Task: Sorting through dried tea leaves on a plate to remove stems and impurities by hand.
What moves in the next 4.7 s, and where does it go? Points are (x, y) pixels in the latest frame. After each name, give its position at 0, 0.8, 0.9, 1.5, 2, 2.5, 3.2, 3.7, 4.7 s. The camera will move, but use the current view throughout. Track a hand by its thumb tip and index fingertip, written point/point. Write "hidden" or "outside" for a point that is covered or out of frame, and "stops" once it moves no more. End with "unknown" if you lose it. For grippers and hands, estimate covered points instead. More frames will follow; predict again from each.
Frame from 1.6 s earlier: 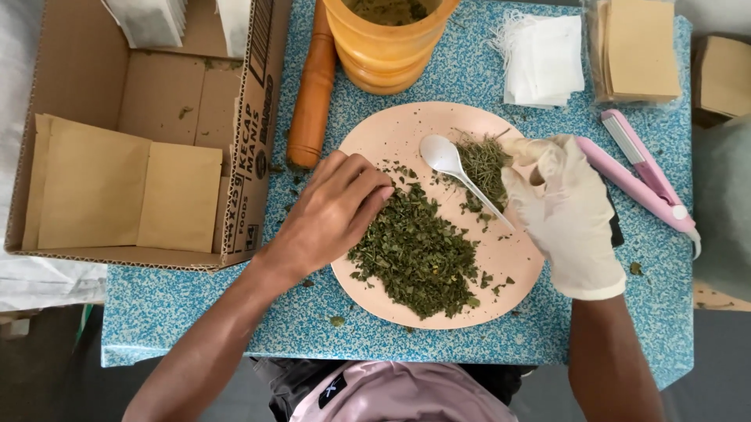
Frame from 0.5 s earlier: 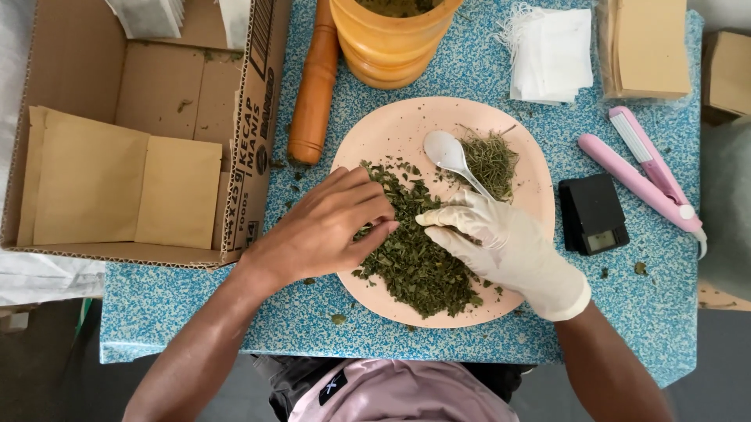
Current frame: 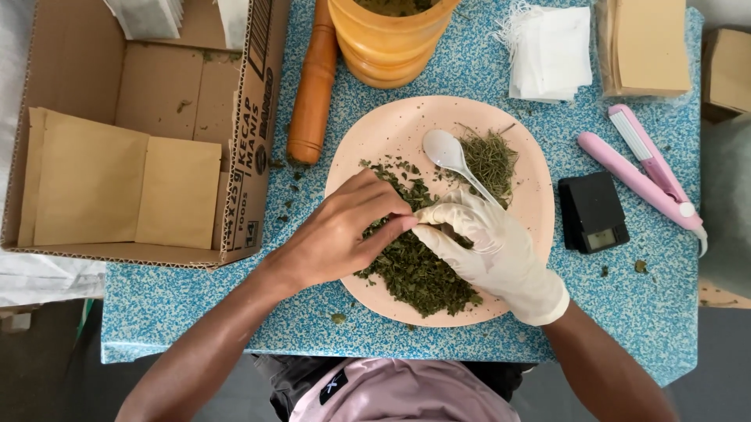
left hand: (408, 222)/(415, 225) (390, 208)/(390, 215) (387, 208)/(386, 215) (386, 201)/(387, 209) (353, 172)/(381, 156) (383, 195)/(402, 192) (409, 224)/(412, 224) (406, 212)/(403, 209) (413, 258)/(412, 235)
right hand: (419, 231)/(419, 219) (432, 237)/(433, 233) (430, 226)/(430, 225) (427, 235)/(427, 226) (426, 238)/(427, 230) (429, 229)/(423, 221) (435, 217)/(435, 209) (513, 161)/(510, 148) (441, 250)/(434, 237)

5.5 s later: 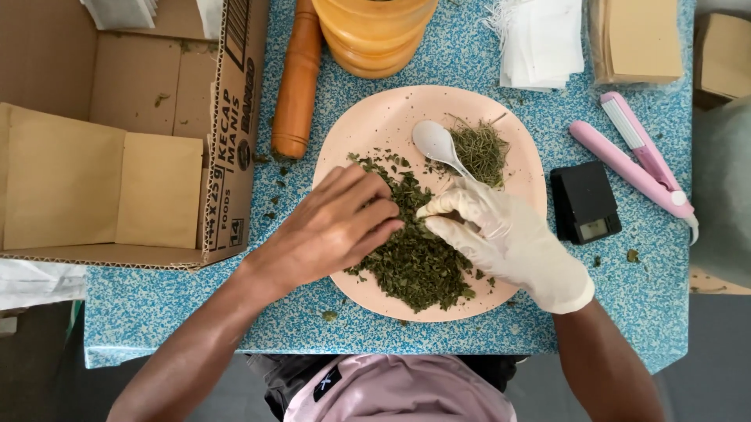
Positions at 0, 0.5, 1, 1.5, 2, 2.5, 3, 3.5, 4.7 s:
pile of dried green tea leaves: (412, 249) (400, 240) (408, 252) stops
left hand: (400, 228)/(394, 215) (391, 211)/(384, 203) (404, 235)/(391, 221) (395, 225)/(401, 223) (381, 208)/(384, 208) (382, 224)/(364, 223) (397, 225)/(391, 223) (401, 226)/(395, 220) (378, 202)/(382, 207)
right hand: (432, 225)/(431, 218) (396, 273)/(381, 259) (412, 240)/(401, 223) (420, 230)/(419, 216) (409, 233)/(407, 215) (409, 231)/(408, 217) (415, 224)/(410, 214) (412, 227)/(413, 219) (400, 193)/(405, 186)

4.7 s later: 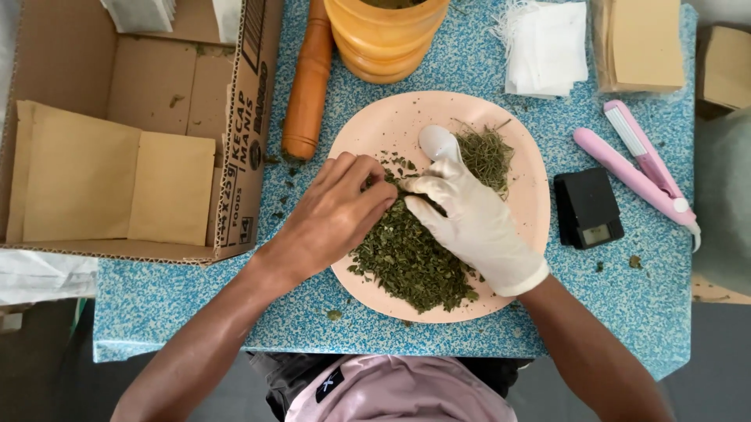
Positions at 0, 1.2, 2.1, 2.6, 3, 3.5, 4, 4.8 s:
left hand: (385, 203)/(389, 208) (391, 206)/(399, 208) (399, 212)/(407, 212) (388, 197)/(395, 194) (390, 206)/(396, 200) (396, 235)/(410, 236) (382, 222)/(417, 223) (397, 224)/(423, 214)
right hand: (407, 195)/(411, 188) (416, 201)/(416, 195) (419, 202)/(418, 200) (508, 153)/(505, 142) (458, 202)/(457, 194) (441, 231)/(444, 221) (432, 220)/(437, 208) (426, 215)/(431, 210)

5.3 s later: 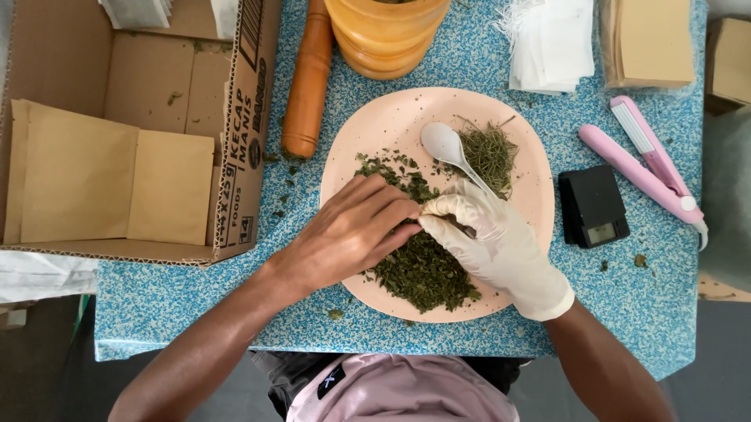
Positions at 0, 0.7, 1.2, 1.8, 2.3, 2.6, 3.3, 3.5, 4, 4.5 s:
left hand: (415, 230)/(420, 220) (402, 217)/(404, 217) (393, 204)/(402, 201) (395, 219)/(406, 215) (400, 232)/(409, 231) (388, 220)/(405, 221) (403, 219)/(409, 209) (403, 246)/(409, 241) (396, 252)/(406, 253) (397, 221)/(400, 221)
right hand: (426, 210)/(430, 205) (477, 178)/(474, 184) (516, 148)/(512, 141) (460, 199)/(464, 189) (439, 235)/(445, 221) (444, 232)/(447, 230) (435, 237)/(445, 232) (441, 232)/(448, 229) (438, 227)/(449, 222) (436, 248)/(436, 243)

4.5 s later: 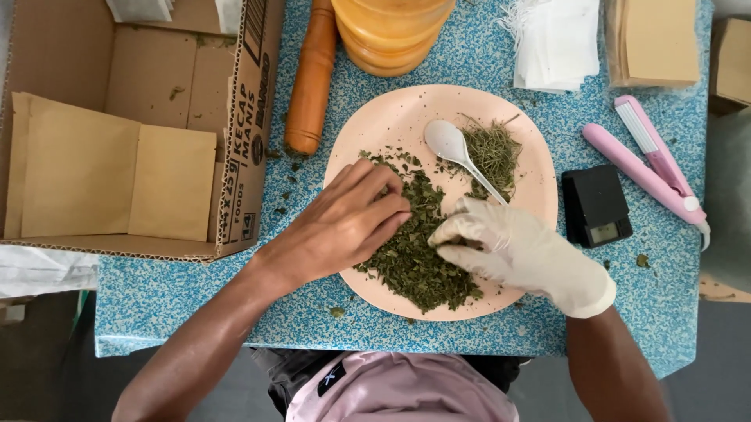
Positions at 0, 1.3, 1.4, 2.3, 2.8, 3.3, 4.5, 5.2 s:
left hand: (400, 219)/(404, 219) (407, 204)/(406, 196) (415, 233)/(418, 210) (403, 205)/(405, 198) (400, 200)/(403, 189) (396, 198)/(399, 189) (392, 202)/(418, 185) (401, 202)/(415, 187)
right hand: (439, 246)/(439, 241) (453, 235)/(434, 220) (449, 271)/(435, 237) (426, 245)/(410, 211) (426, 225)/(418, 207) (423, 214)/(422, 200) (422, 216)/(415, 195) (436, 214)/(435, 201)

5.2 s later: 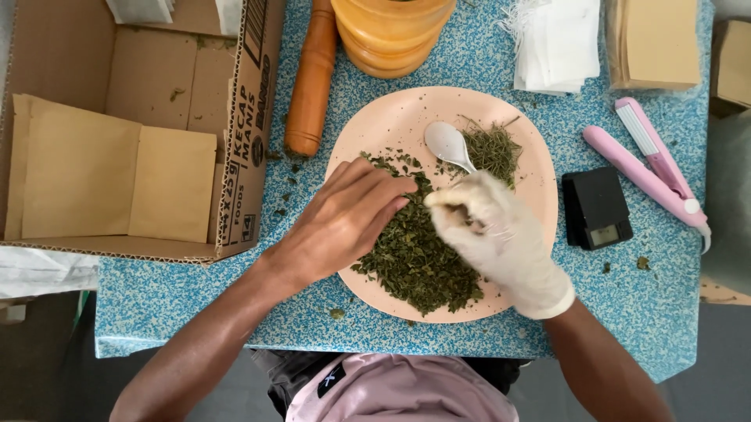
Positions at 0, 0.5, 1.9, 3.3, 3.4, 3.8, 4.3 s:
left hand: (400, 204)/(414, 189) (390, 188)/(397, 172) (401, 213)/(408, 217) (400, 195)/(391, 187) stops
right hand: (435, 216)/(435, 203) (497, 163)/(506, 156) (429, 217)/(423, 213) (494, 225)/(496, 214) (496, 225)/(496, 214) (483, 209)/(475, 193) (525, 185)/(486, 183)

